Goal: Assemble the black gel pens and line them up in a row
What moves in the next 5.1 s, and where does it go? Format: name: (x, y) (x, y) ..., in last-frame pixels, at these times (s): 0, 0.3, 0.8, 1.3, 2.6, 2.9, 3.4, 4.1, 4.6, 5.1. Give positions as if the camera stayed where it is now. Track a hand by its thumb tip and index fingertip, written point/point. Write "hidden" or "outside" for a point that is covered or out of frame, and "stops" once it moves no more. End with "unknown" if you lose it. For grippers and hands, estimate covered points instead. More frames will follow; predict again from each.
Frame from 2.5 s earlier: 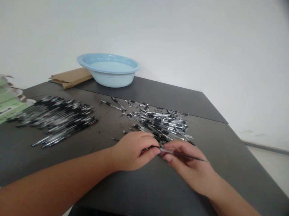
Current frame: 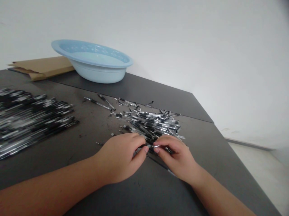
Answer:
black gel pen: (144, 147) (147, 148) (147, 150) (148, 152) (143, 164) (142, 159) (141, 155) (145, 145) (147, 149) (98, 140)
silver pen tip: (156, 146) (152, 148) (153, 151) (154, 154) hidden hidden hidden hidden hidden hidden
clear pen cap with black clip: hidden hidden hidden hidden (132, 109) (146, 114) (165, 126) (160, 143) (155, 149) (111, 137)
left hand: (146, 148)/(142, 152) (146, 151)/(147, 155) (147, 153)/(145, 158) (147, 155)/(144, 159) (155, 169)/(143, 164) (153, 164)/(143, 162) (151, 156)/(142, 159) (146, 147)/(146, 151) (146, 151)/(147, 151) (96, 146)/(103, 138)
right hand: (157, 149)/(154, 146) (154, 150)/(151, 151) (154, 156)/(150, 155) (156, 157)/(152, 156) (132, 111)/(130, 110) (145, 118)/(144, 112) (164, 127)/(165, 124) (159, 150)/(161, 143) (157, 154)/(158, 149) (161, 148)/(158, 142)

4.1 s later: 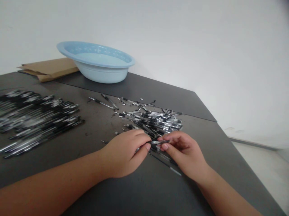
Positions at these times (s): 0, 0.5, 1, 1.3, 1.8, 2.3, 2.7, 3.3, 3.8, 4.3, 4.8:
black gel pen: (148, 143) (151, 147) (103, 138) (78, 131) (65, 131) stops
clear pen cap with black clip: (163, 142) (158, 147) (115, 135) (90, 127) (87, 118) stops
black gel pen: hidden hidden hidden hidden hidden hidden hidden hidden (134, 120) (136, 125) (133, 137)
black ink refill: (167, 164) (167, 164) (167, 164) (167, 164) (167, 164) (167, 164) (167, 164) (153, 159) (144, 156) (144, 160) (171, 167)
left hand: (149, 145)/(149, 149) (149, 149)/(150, 149) (101, 144)/(107, 136) (77, 135)/(82, 127) (117, 149)/(119, 146) (138, 143)/(135, 146) (140, 138)/(144, 132) (132, 148)/(131, 150) (132, 128)/(139, 115) (132, 131)/(140, 119) (137, 125)/(132, 120)
right hand: (162, 148)/(164, 141) (160, 152)/(160, 147) (163, 146)/(161, 140) (159, 160)/(159, 159) (162, 159)/(163, 162) (158, 158)/(155, 146) (161, 149)/(156, 147) (152, 168)/(149, 171) (162, 166)/(154, 165) (159, 166)/(154, 166) (164, 162)/(158, 165)

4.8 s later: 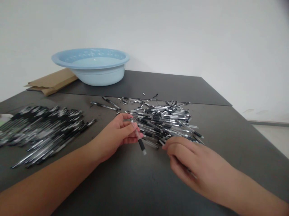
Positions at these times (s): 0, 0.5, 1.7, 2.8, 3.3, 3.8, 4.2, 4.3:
black gel pen: (138, 136) (141, 135) (141, 136) (138, 131) (143, 131) (145, 131) (148, 135) (148, 136)
black ink refill: (181, 163) (171, 169) (167, 166) hidden hidden hidden hidden hidden
silver pen tip: hidden hidden hidden hidden hidden hidden (162, 116) (164, 123)
left hand: (139, 123)/(134, 119) (138, 124)/(135, 121) (141, 126)/(135, 125) (145, 143)/(144, 144) (147, 145)/(146, 145) (147, 146)/(143, 144) (146, 144)/(145, 142) (146, 143)/(146, 142)
right hand: (172, 158)/(166, 161) (179, 179)/(169, 177) (180, 176)/(165, 174) (151, 100)/(148, 99) (147, 101)/(144, 102) (146, 107)/(145, 103) (161, 117)/(162, 120) (163, 125)/(163, 125)

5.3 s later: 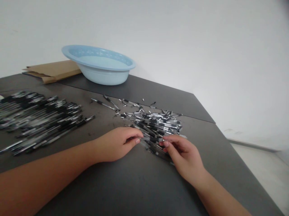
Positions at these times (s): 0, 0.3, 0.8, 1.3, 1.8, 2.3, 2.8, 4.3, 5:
black gel pen: (145, 139) (145, 139) (146, 140) (145, 140) (145, 145) (145, 146) (145, 144) (143, 139) (142, 139)
silver pen tip: (163, 140) (160, 143) (161, 143) (162, 144) (159, 149) (159, 150) (158, 149) hidden hidden
left hand: (139, 140)/(143, 139) (138, 139)/(142, 140) (139, 140)/(142, 141) (140, 142)/(143, 143) (142, 145)/(143, 148) (142, 147)/(142, 149) (141, 145)/(142, 149) (139, 145)/(140, 143) (140, 145)/(141, 142)
right hand: (165, 144)/(162, 140) (162, 144)/(159, 148) (165, 147)/(161, 145) (163, 147)/(161, 146) (160, 152)/(156, 149) (159, 154)/(156, 153) (159, 154)/(156, 152) (133, 102)/(133, 106) (123, 105)/(122, 104)

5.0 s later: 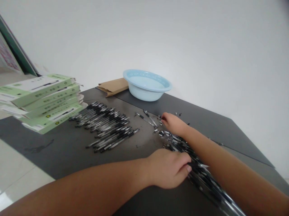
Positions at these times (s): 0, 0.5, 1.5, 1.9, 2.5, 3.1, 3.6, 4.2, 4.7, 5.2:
black gel pen: (192, 164) (188, 161) (180, 150) (180, 150) (180, 150) (182, 154) (170, 149) (139, 115) hidden hidden
clear pen cap with black clip: (161, 118) (203, 142) (197, 151) (196, 150) (195, 152) (192, 156) hidden hidden hidden hidden
small bunch of black gel pens: (147, 118) (147, 118) (147, 118) (147, 118) (147, 118) (147, 118) (147, 118) (147, 118) (146, 115) (148, 131)
left hand: (191, 170)/(189, 166) (188, 164)/(188, 161) (182, 153)/(182, 151) (181, 153)/(182, 152) (182, 153)/(182, 153) (182, 156)/(182, 158) (173, 152)/(168, 153) (145, 132)/(142, 120) (142, 124)/(138, 113) (140, 122)/(139, 113)
right hand: (163, 121)/(161, 120) (201, 144)/(199, 141) (198, 153)/(196, 149) (200, 152)/(197, 149) (198, 154)/(195, 150) (194, 159)/(192, 156) (195, 157)/(193, 142) (192, 149)/(189, 138) (145, 122)/(147, 117) (152, 137)/(151, 135)

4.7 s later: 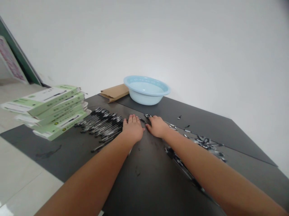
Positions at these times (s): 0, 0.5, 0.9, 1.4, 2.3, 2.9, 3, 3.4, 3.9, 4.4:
small bunch of black gel pens: (147, 119) (149, 134) (154, 145) (142, 151) (141, 147) stops
pile of pen parts: (196, 151) (196, 151) (196, 151) (196, 151) (196, 151) (196, 151) (196, 151) (196, 151) (204, 160) (203, 160)
left hand: (143, 127)/(139, 117) (141, 125)/(140, 117) (142, 123)/(139, 116) (148, 130)/(147, 122) (148, 128)/(148, 124) (150, 131)/(149, 124) (150, 132)/(149, 124) (149, 129)/(149, 124) (164, 137)/(165, 127) (187, 185)/(189, 158)
right hand: (146, 126)/(148, 120) (153, 140)/(153, 138) (153, 145)/(154, 140) (148, 161)/(148, 157) (140, 167)/(139, 168) (140, 178)/(134, 172) (143, 181)/(136, 173) (162, 194)/(153, 176) outside/(205, 181) outside/(226, 181)

